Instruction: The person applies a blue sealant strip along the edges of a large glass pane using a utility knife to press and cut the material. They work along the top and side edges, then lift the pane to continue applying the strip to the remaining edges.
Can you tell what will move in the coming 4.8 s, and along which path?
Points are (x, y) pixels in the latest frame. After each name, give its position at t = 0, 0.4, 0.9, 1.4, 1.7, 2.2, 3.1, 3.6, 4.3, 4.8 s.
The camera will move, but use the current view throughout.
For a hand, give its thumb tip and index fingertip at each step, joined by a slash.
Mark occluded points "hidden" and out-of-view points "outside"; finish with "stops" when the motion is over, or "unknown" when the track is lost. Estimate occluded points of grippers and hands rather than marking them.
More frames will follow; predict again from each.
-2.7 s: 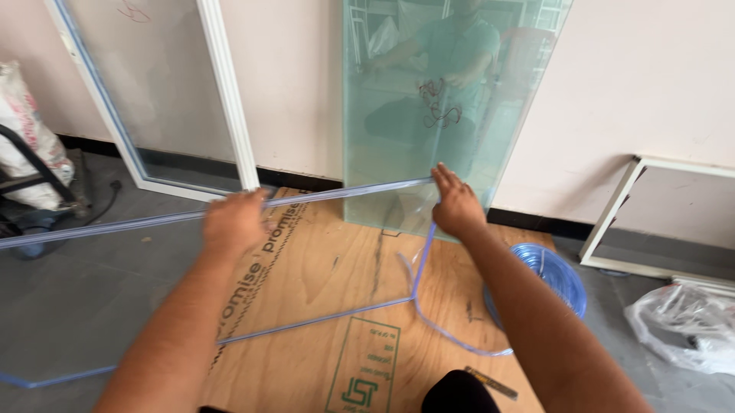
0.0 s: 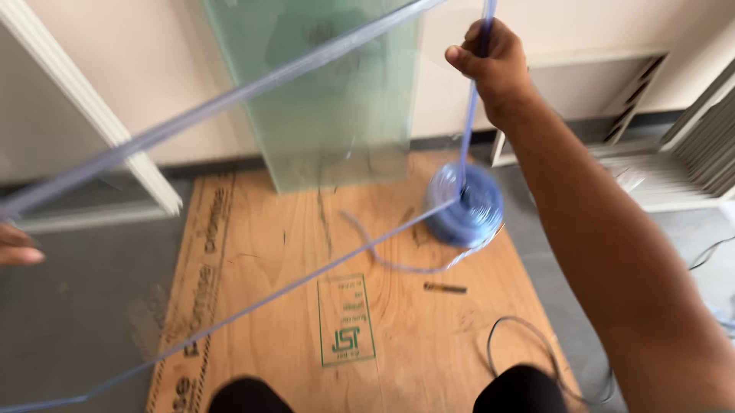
clear glass pane with blue edge strip: (258, 189) outside outside outside outside outside outside outside hidden hidden
left hand: (88, 276)/(65, 267) (35, 154)/(21, 146) (202, 48)/(184, 56) outside (239, 5)/(244, 18) outside outside outside outside outside
right hand: (450, 54)/(469, 41) outside unknown

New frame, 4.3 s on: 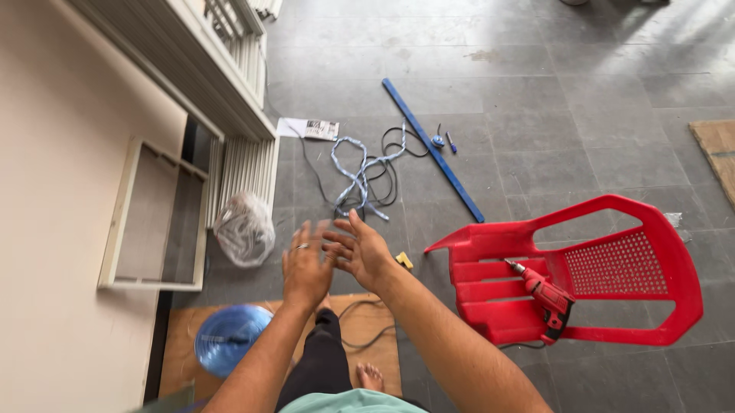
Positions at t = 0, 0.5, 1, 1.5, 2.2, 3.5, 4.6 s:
left hand: (335, 244)/(317, 222) (348, 228)/(337, 215) (349, 274)/(341, 270) (369, 291)/(366, 290) (365, 291)/(363, 291) (353, 183)/(356, 187) (281, 72)/(284, 74)
right hand: (354, 210)/(331, 223) (364, 209)/(354, 218) (388, 284)/(391, 279) (393, 258)/(396, 252) (390, 256)/(393, 254) (423, 188)/(425, 184) (305, 106)/(303, 104)

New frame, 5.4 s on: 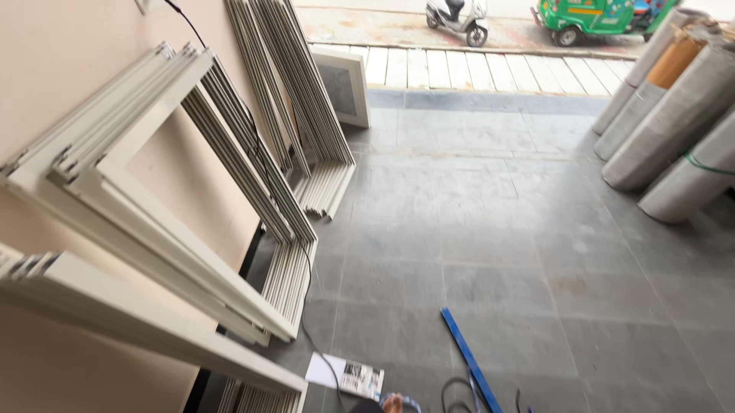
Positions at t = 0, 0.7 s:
left hand: (346, 270)/(347, 261) (310, 148)/(313, 152)
right hand: (435, 333)/(431, 324) (372, 64)/(366, 68)

